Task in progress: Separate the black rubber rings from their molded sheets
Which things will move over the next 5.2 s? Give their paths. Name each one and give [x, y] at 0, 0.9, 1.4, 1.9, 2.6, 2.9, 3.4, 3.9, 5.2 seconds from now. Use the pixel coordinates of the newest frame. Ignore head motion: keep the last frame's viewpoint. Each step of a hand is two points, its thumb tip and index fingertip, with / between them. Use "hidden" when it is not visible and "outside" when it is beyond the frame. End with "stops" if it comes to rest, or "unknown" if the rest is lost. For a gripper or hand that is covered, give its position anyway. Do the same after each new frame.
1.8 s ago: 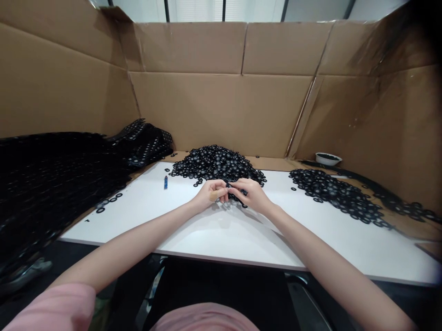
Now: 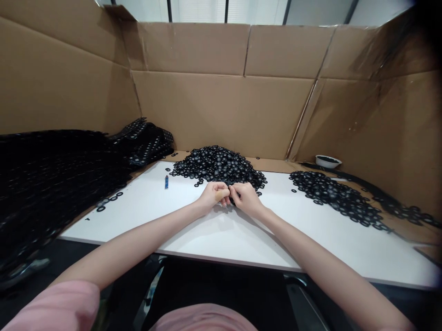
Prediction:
black molded sheet of rubber rings: [231, 197] [231, 195] [232, 194] [231, 195] [233, 196] [234, 199] [233, 200] [235, 187] [235, 200]
left hand: [230, 194]/[228, 197] [233, 183]/[229, 192] [231, 183]/[226, 189] [230, 184]/[224, 190] [233, 180]/[227, 189] [235, 181]/[230, 190] [235, 185]/[227, 193] [233, 182]/[227, 189] [236, 195]/[235, 196]
right hand: [230, 188]/[234, 201] [231, 189]/[232, 195] [229, 189]/[231, 190] [230, 190]/[230, 193] [234, 179]/[236, 191] [236, 178]/[236, 190] [233, 179]/[236, 191] [237, 184]/[234, 177] [239, 192]/[239, 194]

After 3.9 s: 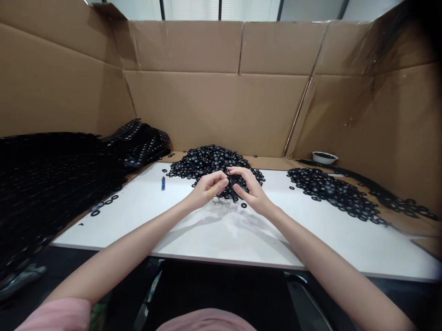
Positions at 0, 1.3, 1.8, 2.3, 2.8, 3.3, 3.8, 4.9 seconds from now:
black molded sheet of rubber rings: [231, 187] [232, 200] [232, 200] [232, 200] [232, 195] [231, 196] [232, 191] [232, 190]
left hand: [230, 182]/[224, 189] [233, 194]/[232, 196] [233, 193]/[233, 194] [231, 194]/[231, 197] [230, 187]/[229, 190] [233, 188]/[228, 191] [230, 182]/[226, 185] [231, 184]/[225, 185]
right hand: [233, 183]/[231, 176] [236, 191]/[236, 193] [237, 189]/[238, 190] [238, 191]/[237, 192] [233, 183]/[241, 184] [231, 183]/[231, 188] [236, 179]/[238, 188] [235, 179]/[241, 190]

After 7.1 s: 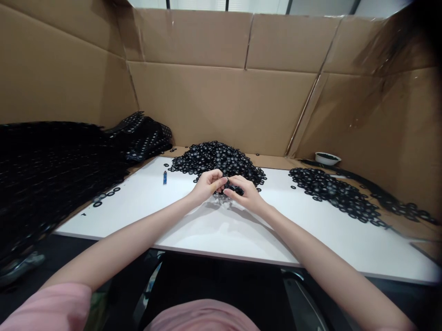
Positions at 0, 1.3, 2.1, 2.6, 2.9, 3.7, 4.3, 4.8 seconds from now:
right hand: [225, 191]/[221, 185] [233, 176]/[234, 191] [267, 160]/[256, 171] [242, 173]/[238, 172] [233, 184]/[231, 181] [232, 179]/[227, 192] [248, 164]/[242, 178] [251, 166]/[245, 169]

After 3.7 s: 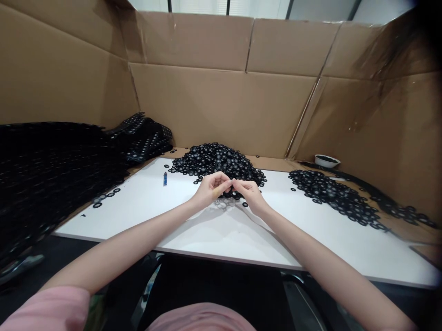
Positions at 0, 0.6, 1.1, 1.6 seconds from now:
black molded sheet of rubber rings: [232, 190] [234, 186] [235, 185] [224, 175]
left hand: [235, 182]/[230, 186] [234, 180]/[227, 185] [230, 177]/[226, 182] [221, 144]/[218, 147]
right hand: [233, 181]/[228, 193] [249, 166]/[243, 179] [251, 168]/[246, 170] [226, 189]/[228, 177]

